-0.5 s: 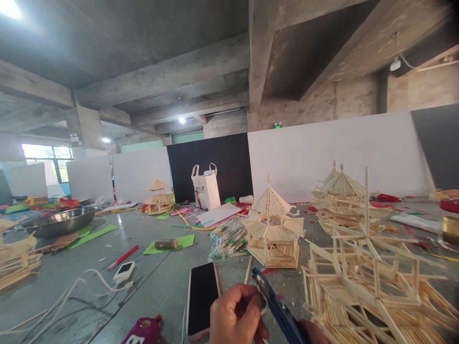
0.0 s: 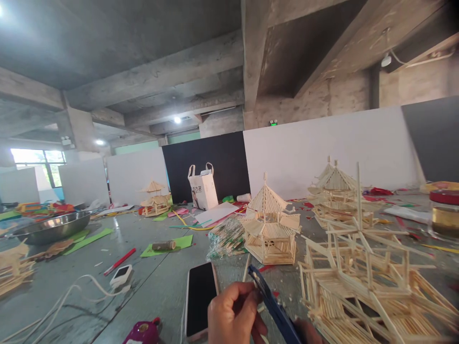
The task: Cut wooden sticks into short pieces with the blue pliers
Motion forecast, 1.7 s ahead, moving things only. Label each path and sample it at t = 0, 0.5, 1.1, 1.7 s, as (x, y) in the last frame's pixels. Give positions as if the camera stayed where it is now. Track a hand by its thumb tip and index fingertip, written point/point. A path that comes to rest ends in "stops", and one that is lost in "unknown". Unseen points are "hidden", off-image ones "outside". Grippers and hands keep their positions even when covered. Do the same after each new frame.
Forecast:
thin wooden stick: (256, 294) (254, 291) (253, 286) (249, 280)
left hand: (260, 286)/(262, 297) (255, 288)/(258, 297) (256, 290)/(260, 296) (251, 284)/(252, 286)

